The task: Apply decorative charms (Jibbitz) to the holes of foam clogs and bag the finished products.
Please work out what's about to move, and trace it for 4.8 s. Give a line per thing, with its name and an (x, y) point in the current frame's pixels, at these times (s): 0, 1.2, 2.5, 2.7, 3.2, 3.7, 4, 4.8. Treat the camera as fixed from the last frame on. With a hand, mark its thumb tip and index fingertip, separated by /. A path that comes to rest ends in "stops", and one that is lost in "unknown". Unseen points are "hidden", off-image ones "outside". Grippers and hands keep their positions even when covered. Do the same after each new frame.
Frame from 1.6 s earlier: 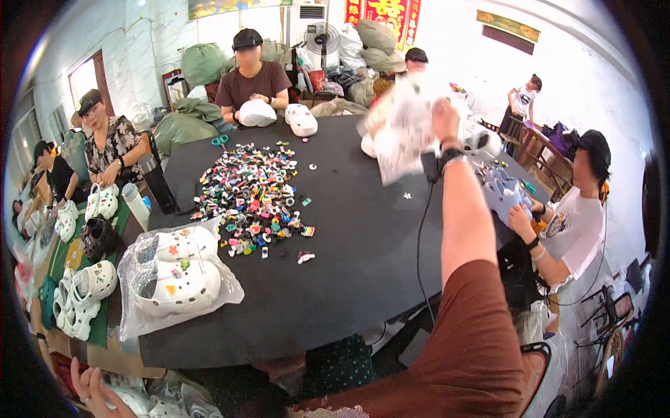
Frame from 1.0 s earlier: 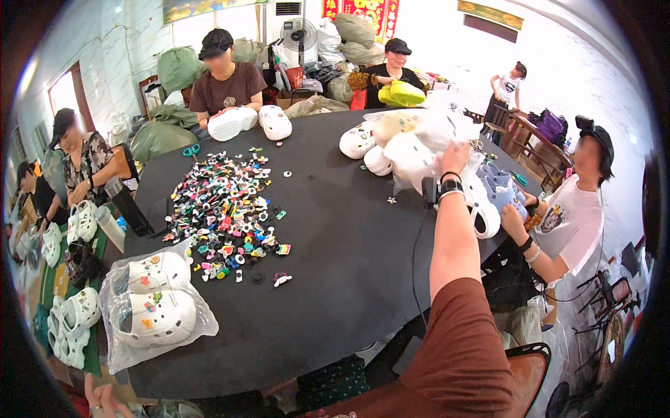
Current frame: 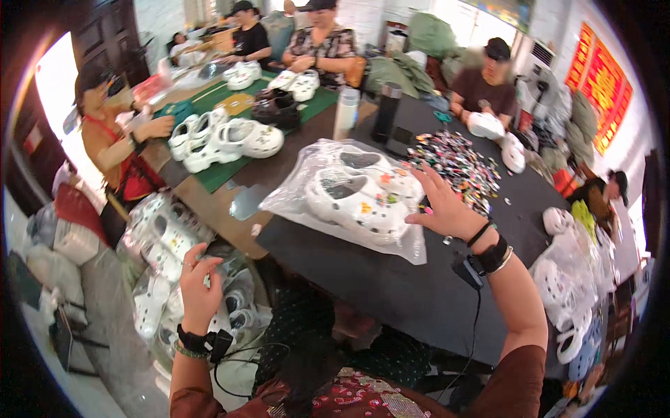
bagged pair of white clogs with charms: (356, 199) (339, 200) (355, 200) (362, 228) (438, 334) (563, 241) (601, 219) (577, 251)
bagged pair of white clogs with small charms: (167, 232) (164, 247) (146, 241) (138, 229) (283, 284) (501, 197) (603, 174) (595, 247)
left hand: (208, 274)/(216, 264) (185, 236)/(168, 231) (133, 239)/(131, 243) (108, 237)/(105, 241) (134, 260)/(137, 254) (255, 209)/(262, 208) (274, 208)/(281, 202) (248, 254)/(253, 254)
right hand: (410, 218)/(416, 171) (340, 241)/(332, 234) (380, 167)/(399, 174) (389, 175)/(403, 131) (433, 256)/(440, 185) (605, 134)/(612, 139) (631, 193)/(633, 194) (570, 257)/(575, 259)

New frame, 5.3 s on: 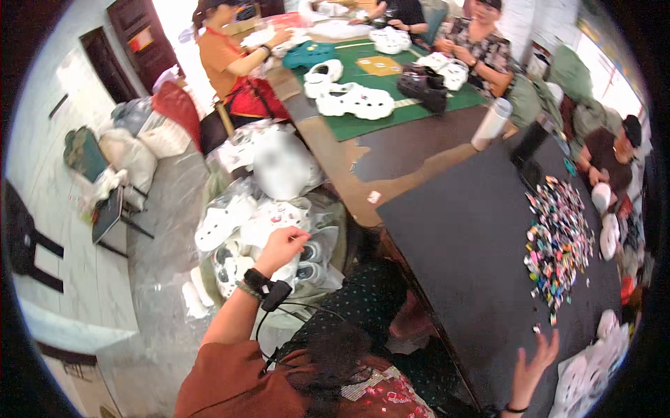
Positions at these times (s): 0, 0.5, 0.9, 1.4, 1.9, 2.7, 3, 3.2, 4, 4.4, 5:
pair of white platform clogs: (223, 222) (223, 222) (223, 222) (223, 225) (232, 204) (497, 255) (464, 272) (463, 274) (455, 266) (456, 284) (486, 312)
clear plastic bag: (225, 217) (225, 217) (225, 217) (225, 222) (233, 202) (511, 267) (480, 285) (480, 285) (477, 274) (467, 292) (401, 238)
left hand: (301, 239)/(302, 238) (287, 260)/(288, 260) (254, 229)/(246, 208) (237, 225)/(225, 219) (202, 215)/(202, 216) (429, 277)/(442, 282) (415, 316)/(435, 320) (412, 320)/(439, 316) (406, 303)/(427, 267) (380, 232)/(381, 212) (329, 189)/(338, 186)
right hand: (539, 342)/(555, 328) (482, 330)/(493, 316) (481, 327)/(491, 315) (484, 332)/(495, 321) (476, 332)/(489, 320) (480, 337)/(490, 329) (502, 341)/(507, 335) (492, 331)/(500, 318) (477, 296)/(481, 276) (487, 324)/(493, 302) (501, 351)/(512, 343)

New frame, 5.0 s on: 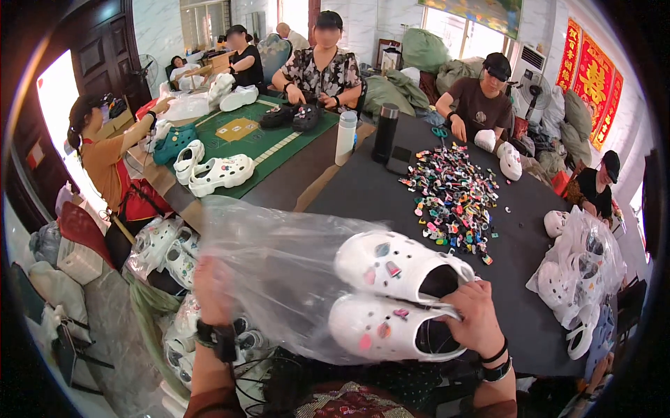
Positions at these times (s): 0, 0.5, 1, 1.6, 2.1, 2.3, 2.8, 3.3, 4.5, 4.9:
pair of white platform clogs: (403, 296) (404, 276) (380, 247) (385, 249) (385, 249) (385, 249) (385, 249) (385, 249) (379, 252) (371, 254)
clear plastic bag: (288, 277) (201, 243) (183, 260) (303, 297) (526, 222) (513, 218) (343, 252) (235, 83) (223, 149) (223, 149)
left hand: (217, 262)/(223, 257) (141, 274)/(142, 264) (141, 292)/(144, 272) (230, 321)/(247, 294) (303, 338)/(316, 318) (307, 322)/(318, 301) (357, 322)/(359, 282) (217, 132)/(216, 122) (374, 255)/(361, 243) (357, 253)/(360, 244)
right hand: (440, 317)/(443, 306) (423, 294)/(439, 294) (381, 284)/(394, 265) (380, 336)/(361, 322) (551, 203)/(550, 196) (546, 196)/(546, 184) (392, 330)/(371, 332) (435, 289)/(424, 285) (401, 313)/(417, 285) (328, 343)/(354, 294)

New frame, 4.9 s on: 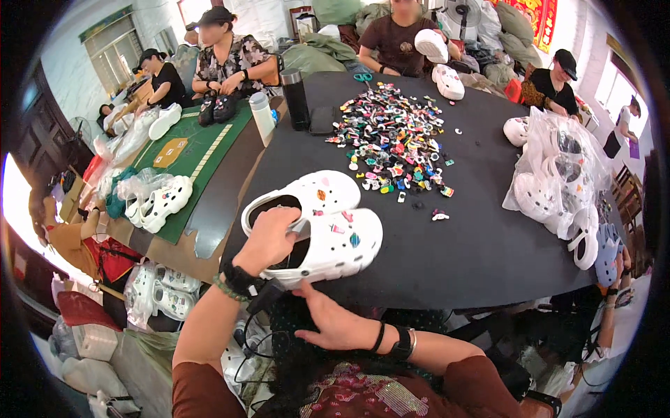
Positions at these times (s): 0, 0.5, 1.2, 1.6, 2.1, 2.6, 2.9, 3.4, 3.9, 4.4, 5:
pair of white platform clogs: (314, 228) (320, 248) (318, 237) stops
left hand: (294, 234)/(294, 223) (287, 251)/(300, 223) (322, 254)/(315, 257) (330, 238)/(334, 237) (325, 239)/(330, 240) (328, 238)/(333, 238) (327, 237)/(333, 241) (333, 237)/(340, 238) (333, 236)/(340, 234) (331, 238)/(339, 241) (331, 243)/(319, 252)
right hand: (298, 333)/(303, 277) (314, 344)/(300, 318) (320, 322)/(311, 309) (328, 324)/(320, 310) (406, 275)/(401, 264) (406, 207)/(414, 197) (393, 202)/(405, 191) (371, 247)/(364, 239) (349, 272)/(344, 265) (346, 263)/(339, 244) (344, 264)/(333, 228)

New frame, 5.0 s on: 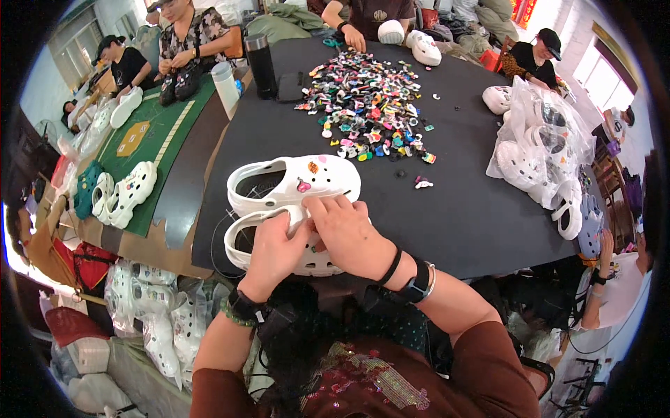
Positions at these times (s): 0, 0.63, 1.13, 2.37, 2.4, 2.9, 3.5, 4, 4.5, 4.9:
pair of white platform clogs: (295, 212) (305, 214) (304, 216) (302, 219) (302, 220) (300, 219) (297, 221) (292, 221) (296, 215) (390, 103)
left hand: (311, 220)/(299, 231) (300, 169)/(289, 182) (307, 182)/(308, 183) (307, 185)/(311, 182) (307, 185)/(310, 182) (305, 188)/(306, 189) (293, 178)/(287, 180) (192, 218)/(186, 207) (222, 221)/(212, 209) (235, 229)/(228, 219)
right hand: (327, 242)/(312, 204) (340, 230)/(335, 206) (355, 154)/(356, 150) (336, 195)/(334, 186) (335, 194)/(334, 186) (337, 191)/(332, 162) (315, 185)/(300, 164) (291, 221)/(283, 195) (287, 190)/(282, 182) (404, 78)/(403, 71)

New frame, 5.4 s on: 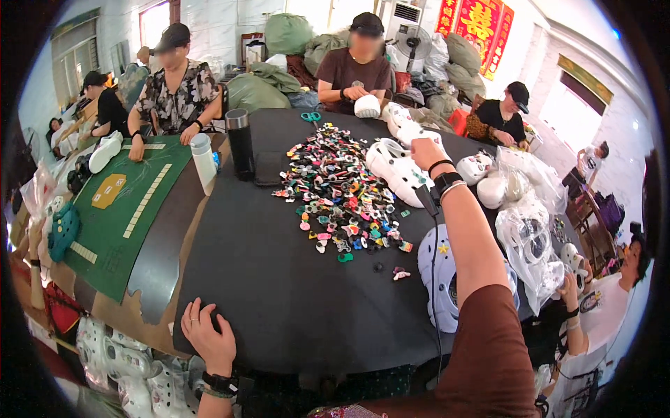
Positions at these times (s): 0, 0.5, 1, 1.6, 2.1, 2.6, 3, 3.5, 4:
pair of light blue clogs: (455, 277) (455, 277) (468, 280) (456, 274) (375, 310) (296, 326) (298, 326) (267, 311) (263, 298)
left hand: (218, 319)/(211, 309) (213, 312)/(207, 301) (209, 309)/(203, 297) (210, 310)/(204, 298) (222, 325)/(218, 311) (297, 363)/(279, 345) (303, 353)/(277, 334) (248, 336)/(256, 315) (245, 267)/(239, 290)
right hand: (415, 154)/(416, 150) (485, 248)/(493, 243) (484, 282)/(494, 283) (463, 269)/(474, 268) (391, 307)/(408, 301) (321, 349)/(326, 329) (380, 324)/(384, 313) (302, 404)/(304, 358) (264, 408)/(261, 360)

